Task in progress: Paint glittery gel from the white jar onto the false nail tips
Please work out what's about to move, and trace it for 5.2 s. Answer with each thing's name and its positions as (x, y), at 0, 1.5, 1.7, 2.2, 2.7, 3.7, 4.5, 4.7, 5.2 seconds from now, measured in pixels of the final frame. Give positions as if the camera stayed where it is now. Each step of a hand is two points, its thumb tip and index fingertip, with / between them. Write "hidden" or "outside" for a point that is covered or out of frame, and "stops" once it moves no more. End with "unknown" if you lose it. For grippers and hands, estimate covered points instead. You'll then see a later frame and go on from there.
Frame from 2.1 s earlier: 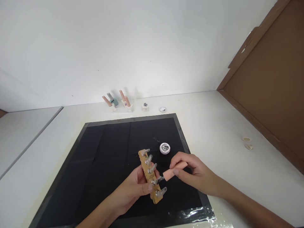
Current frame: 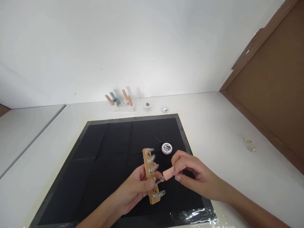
wooden stand with false nail tips: (151, 176) (152, 178) (152, 178) (152, 178) (153, 179) (154, 182) stops
nail polish brush with peach handle: (173, 170) (179, 176) (176, 178) (176, 179) (176, 182) (178, 177) (176, 181) (177, 180) (176, 182)
left hand: (156, 184)/(156, 168) (159, 188)/(157, 170) (159, 190)/(157, 170) (160, 192)/(158, 171) (162, 197)/(159, 173) (164, 204)/(160, 176) stops
right hand: (176, 175)/(175, 181) (183, 181)/(177, 186) (182, 182)/(178, 188) (180, 182)/(176, 188) (181, 184)/(179, 189) (179, 179)/(181, 184) (180, 181)/(180, 188) stops

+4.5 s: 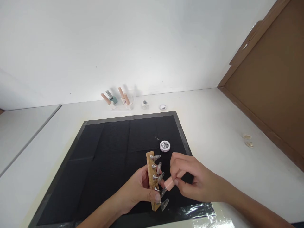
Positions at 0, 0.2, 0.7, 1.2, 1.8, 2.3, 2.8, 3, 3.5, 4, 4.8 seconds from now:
nail polish brush with peach handle: (175, 179) (175, 177) (174, 180) (177, 179) (177, 176) (179, 174) (182, 182) (184, 193) (179, 198) (178, 196) (177, 192)
left hand: (162, 203)/(160, 174) (162, 202)/(160, 174) (162, 203)/(160, 175) (163, 200)/(159, 173) (163, 204)/(158, 173) (163, 201)/(158, 173) (161, 197)/(158, 172) (159, 195)/(159, 170) (159, 195)/(161, 170) stops
right hand: (178, 179)/(178, 185) (179, 179)/(179, 186) (179, 180)/(178, 186) (180, 179)/(181, 186) (179, 176)/(183, 183) (181, 172)/(182, 179) (176, 176)/(186, 184) (169, 182)/(169, 186) (166, 193)/(163, 194) (168, 192)/(165, 190) (164, 184)/(166, 184)

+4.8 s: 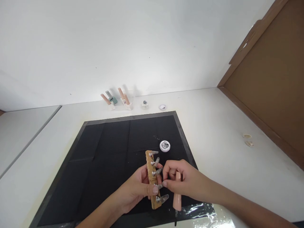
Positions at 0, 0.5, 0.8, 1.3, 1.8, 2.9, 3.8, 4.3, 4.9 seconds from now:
wooden stand with false nail tips: (152, 179) (152, 180) (153, 180) (154, 180) (154, 179) (153, 177) (148, 169) (147, 168) (146, 167)
nail polish brush with peach handle: (178, 192) (178, 192) (177, 192) (179, 191) (178, 191) (184, 155) (182, 141) (178, 142) (176, 158)
left hand: (160, 193)/(161, 168) (160, 192)/(162, 168) (161, 191)/(162, 169) (163, 186)/(164, 170) (163, 187)/(164, 170) (158, 184)/(161, 164) (154, 177)/(154, 159) (154, 175)/(153, 158) (155, 177)/(152, 160)
right hand: (164, 184)/(166, 184) (164, 186)/(165, 186) (163, 185)/(165, 186) (165, 186)/(166, 187) (166, 187)/(166, 187) (178, 141)/(180, 154) (182, 143)/(181, 142) (181, 144)/(177, 138) (179, 159)/(176, 151)

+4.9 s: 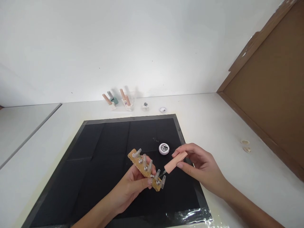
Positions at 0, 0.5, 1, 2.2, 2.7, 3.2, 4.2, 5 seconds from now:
left hand: (154, 180)/(151, 163) (154, 183)/(152, 166) (155, 183)/(152, 167) (154, 183)/(152, 165) (154, 183)/(152, 164) (154, 184)/(152, 165) (151, 183)/(152, 163) (155, 188)/(154, 166)
right hand: (178, 163)/(176, 155) (178, 161)/(176, 155) (175, 162)/(173, 156) (176, 160)/(175, 155) (176, 160)/(175, 156) (175, 161)/(174, 155) (174, 162)/(173, 158) (174, 166)/(172, 162)

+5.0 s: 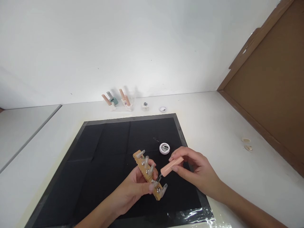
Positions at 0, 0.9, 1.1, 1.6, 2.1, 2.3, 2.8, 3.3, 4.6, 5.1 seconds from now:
nail polish brush with peach handle: (171, 167) (173, 167) (173, 168) (171, 170) (170, 173) (170, 173) (169, 173) (171, 166) (169, 174) (169, 176)
right hand: (174, 166)/(172, 162) (175, 167)/(173, 163) (175, 167)/(173, 164) (177, 172)/(168, 173) (174, 178)/(165, 179) (174, 177)/(166, 180) (173, 179)/(165, 180) (173, 164)/(170, 164) (174, 180)/(164, 181) (174, 181)/(164, 185)

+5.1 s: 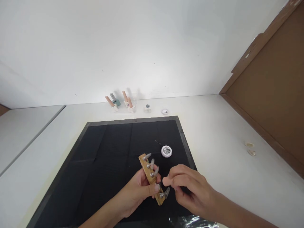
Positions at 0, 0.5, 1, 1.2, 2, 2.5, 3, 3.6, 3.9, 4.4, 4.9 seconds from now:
nail polish brush with peach handle: (172, 179) (171, 169) stops
left hand: (161, 187)/(158, 171) (158, 189)/(157, 170) (158, 189)/(157, 170) (157, 189)/(157, 169) (157, 186)/(157, 169) (157, 188)/(157, 170) stops
right hand: (177, 185)/(168, 189) (171, 165)/(171, 167) stops

